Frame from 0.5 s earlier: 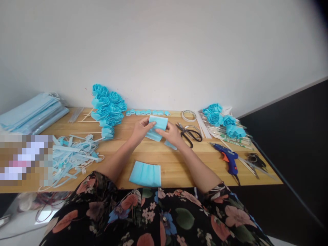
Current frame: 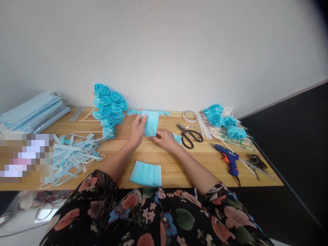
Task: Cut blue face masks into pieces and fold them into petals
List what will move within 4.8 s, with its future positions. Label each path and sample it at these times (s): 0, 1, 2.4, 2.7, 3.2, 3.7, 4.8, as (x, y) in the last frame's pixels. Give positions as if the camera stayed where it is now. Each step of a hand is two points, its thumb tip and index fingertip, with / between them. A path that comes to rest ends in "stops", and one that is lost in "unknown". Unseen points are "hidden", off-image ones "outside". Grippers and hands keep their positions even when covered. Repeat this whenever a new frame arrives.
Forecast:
blue face mask piece: (150, 124) (160, 122) (161, 121) (161, 122) (161, 122) (170, 117) (154, 120)
left hand: (146, 115)/(145, 120) (153, 120)/(151, 123) (153, 119)/(152, 122) (153, 119)/(152, 122) (153, 119)/(151, 122) (146, 116)/(147, 115) (148, 115)/(147, 119)
right hand: (151, 138)/(155, 140) (172, 117)/(170, 120) (173, 117)/(171, 122) (173, 116)/(172, 122) (172, 116)/(171, 123) (178, 115)/(176, 119) (157, 130)/(158, 131)

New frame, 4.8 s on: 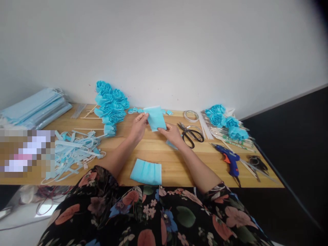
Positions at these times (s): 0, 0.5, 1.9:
left hand: (150, 113)/(149, 118) (147, 113)/(147, 118) (156, 119)/(152, 120)
right hand: (158, 128)/(159, 130) (152, 133)/(154, 136) (162, 123)/(160, 125)

